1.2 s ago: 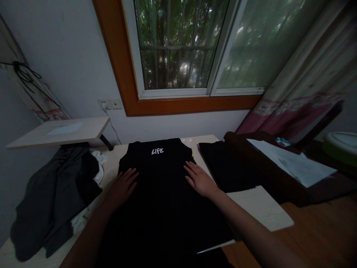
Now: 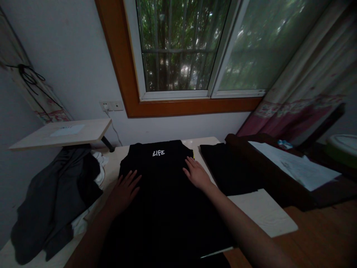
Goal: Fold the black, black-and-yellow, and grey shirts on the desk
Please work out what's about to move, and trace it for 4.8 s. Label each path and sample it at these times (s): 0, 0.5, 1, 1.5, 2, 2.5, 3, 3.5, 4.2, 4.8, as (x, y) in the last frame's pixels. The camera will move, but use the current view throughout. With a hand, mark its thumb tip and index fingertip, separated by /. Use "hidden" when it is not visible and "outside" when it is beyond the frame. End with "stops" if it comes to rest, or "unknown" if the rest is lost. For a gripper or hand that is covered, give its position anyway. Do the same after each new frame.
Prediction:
black sleeveless shirt with white and yellow print: (162, 199) (162, 199) (163, 199) (163, 201) (164, 196) (166, 192) (167, 192) stops
left hand: (138, 188)/(141, 176) (125, 181)/(127, 173) (124, 188)/(123, 173) (133, 185)/(133, 172) (119, 176)/(123, 171) (122, 181)/(130, 174) (124, 181)/(131, 177) (124, 181)/(131, 177) (125, 159)/(122, 156) (126, 153)/(127, 148)
right hand: (183, 169)/(184, 160) (189, 169)/(188, 161) (186, 171)/(182, 167) (164, 195)/(156, 194) (130, 222)/(120, 219) (142, 224)/(138, 222) (154, 220)/(150, 223) (144, 210)/(140, 193) (147, 215)/(141, 215) (147, 214)/(144, 218)

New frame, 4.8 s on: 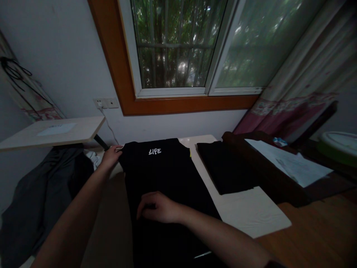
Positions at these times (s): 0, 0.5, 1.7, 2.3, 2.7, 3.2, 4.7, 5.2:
black sleeveless shirt with white and yellow print: (165, 191) (156, 193) (178, 195) (163, 197) (152, 199) stops
right hand: (142, 216)/(138, 220) (127, 220)/(122, 224) (195, 181)/(194, 171) (185, 194)/(179, 184) (172, 195)/(167, 186) (159, 153)/(162, 146) (161, 176)/(160, 159) (165, 192)/(161, 182)

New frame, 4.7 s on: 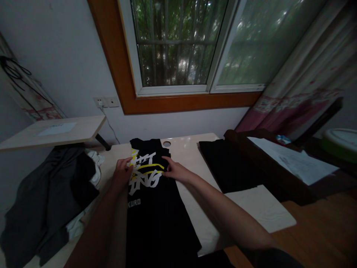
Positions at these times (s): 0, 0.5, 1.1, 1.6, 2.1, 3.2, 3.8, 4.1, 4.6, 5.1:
black sleeveless shirt with white and yellow print: (155, 199) (154, 199) (155, 200) (154, 200) (155, 197) (158, 187) stops
left hand: (132, 165)/(132, 159) (132, 166)/(133, 159) (132, 166)/(133, 159) (131, 166)/(133, 159) (132, 164)/(136, 160) (152, 202)/(154, 198) (145, 235)/(152, 237) (137, 241)/(143, 244) (143, 232)/(151, 233) (139, 195)/(146, 186)
right hand: (163, 175)/(162, 158) (167, 192)/(163, 181) (177, 211)/(174, 206) (175, 184)/(174, 187) (167, 170)/(165, 162) (174, 181)/(172, 179) (182, 204)/(177, 196) (186, 221)/(183, 218) (174, 170)/(172, 165) (173, 168)/(170, 161)

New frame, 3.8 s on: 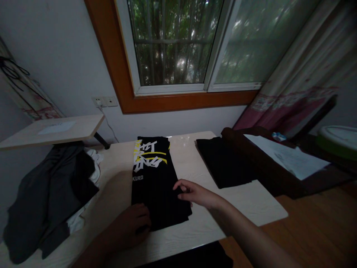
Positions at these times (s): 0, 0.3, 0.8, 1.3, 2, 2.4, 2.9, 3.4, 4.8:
black sleeveless shirt with white and yellow print: (156, 184) (155, 184) (156, 183) (156, 183) (158, 182) (159, 183) (160, 183) (160, 183) (158, 195)
left hand: (144, 228)/(150, 230) (136, 233)/(141, 235) (141, 225)/(149, 226) (138, 191)/(144, 182) (140, 196)/(146, 184) unknown
right hand: (179, 198)/(174, 191) (182, 213)/(179, 212) (172, 167)/(169, 162) (171, 164)/(168, 158) (174, 165)/(172, 159) (173, 168)/(172, 160) (177, 169)/(176, 160) (183, 170)/(179, 164) (178, 186)/(176, 184)

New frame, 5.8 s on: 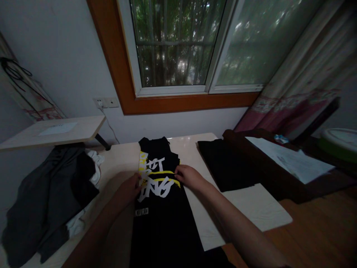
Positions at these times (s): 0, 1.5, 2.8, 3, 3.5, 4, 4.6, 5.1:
black sleeveless shirt with white and yellow print: (161, 205) (161, 212) stops
left hand: (140, 187)/(142, 181) (153, 145)/(154, 145) (143, 150)/(148, 145) (143, 147)/(147, 145) (142, 141)/(146, 139) (147, 151)/(150, 146) (145, 138)/(145, 139) (145, 140)/(144, 141)
right hand: (177, 177)/(175, 176) (160, 162)/(161, 155) (168, 152)/(168, 155) (168, 153)/(168, 156) (167, 156)/(167, 150) (169, 157)/(166, 149) (169, 158)/(164, 151) (168, 154)/(165, 149)

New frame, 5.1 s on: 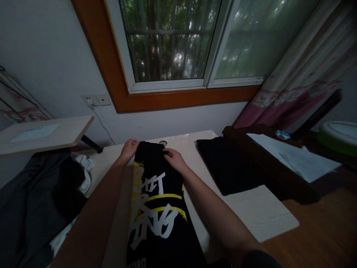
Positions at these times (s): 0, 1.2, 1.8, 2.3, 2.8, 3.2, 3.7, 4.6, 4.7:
left hand: (139, 141)/(138, 142) (139, 146)/(138, 142) (153, 150)/(163, 148) (163, 152)/(165, 152) (163, 150)/(167, 149) (164, 151)/(169, 148) (161, 155)/(164, 153) (144, 147)/(142, 140) (141, 147)/(135, 141)
right hand: (165, 156)/(161, 150) (165, 165)/(164, 153) (175, 175)/(172, 160) (175, 171)/(171, 164) (176, 171)/(178, 161) (181, 185)/(181, 162) (179, 181)/(173, 172) (178, 188)/(175, 174) (178, 189)/(176, 174)

